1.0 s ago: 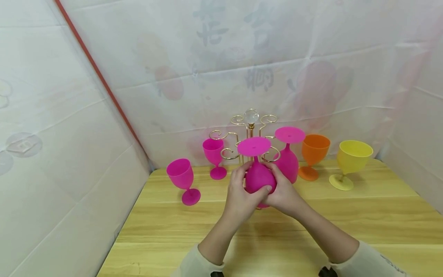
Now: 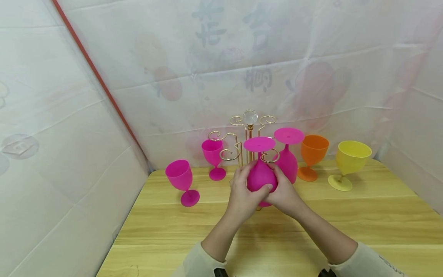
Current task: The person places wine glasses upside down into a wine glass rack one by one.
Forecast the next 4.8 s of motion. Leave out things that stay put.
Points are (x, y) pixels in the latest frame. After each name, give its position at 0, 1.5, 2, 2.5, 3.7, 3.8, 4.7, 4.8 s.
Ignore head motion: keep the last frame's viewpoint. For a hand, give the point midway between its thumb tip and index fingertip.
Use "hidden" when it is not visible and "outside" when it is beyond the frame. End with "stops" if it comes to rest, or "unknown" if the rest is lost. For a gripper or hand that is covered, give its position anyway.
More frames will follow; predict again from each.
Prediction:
pink plastic wine glass: (261, 172) (268, 175) (268, 177) stops
left hand: (269, 173) (277, 177) (276, 179) (276, 181) stops

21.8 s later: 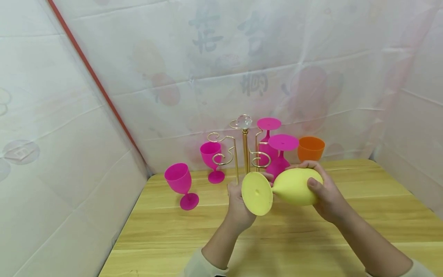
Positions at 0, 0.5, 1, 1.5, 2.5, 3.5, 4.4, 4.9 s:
yellow plastic wine glass: (286, 189) (284, 190) (281, 191) (278, 190) (271, 193) (261, 192) (250, 182) (250, 178)
left hand: (276, 192) (278, 195) (277, 192) (271, 188) (264, 183) (262, 185) (254, 180) (256, 179)
right hand: (308, 175) (307, 177) (302, 182) (296, 186) (285, 197) (264, 200) (253, 192) (253, 187)

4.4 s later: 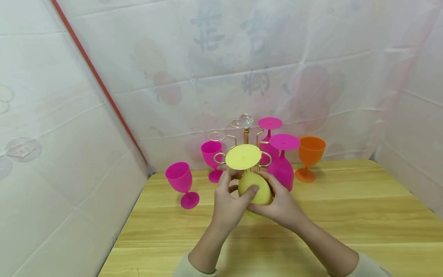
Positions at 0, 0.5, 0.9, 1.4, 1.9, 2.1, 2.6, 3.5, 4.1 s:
yellow plastic wine glass: (251, 182) (251, 177) (250, 175) (251, 175) (252, 175) (254, 175) (257, 175) (261, 176) (260, 178)
left hand: (255, 179) (258, 178) (256, 175) (257, 174) (258, 173) (260, 173) (264, 174) (270, 179) (269, 180)
right hand: (254, 191) (254, 186) (254, 186) (255, 185) (255, 184) (256, 183) (260, 184) (263, 186) (263, 186)

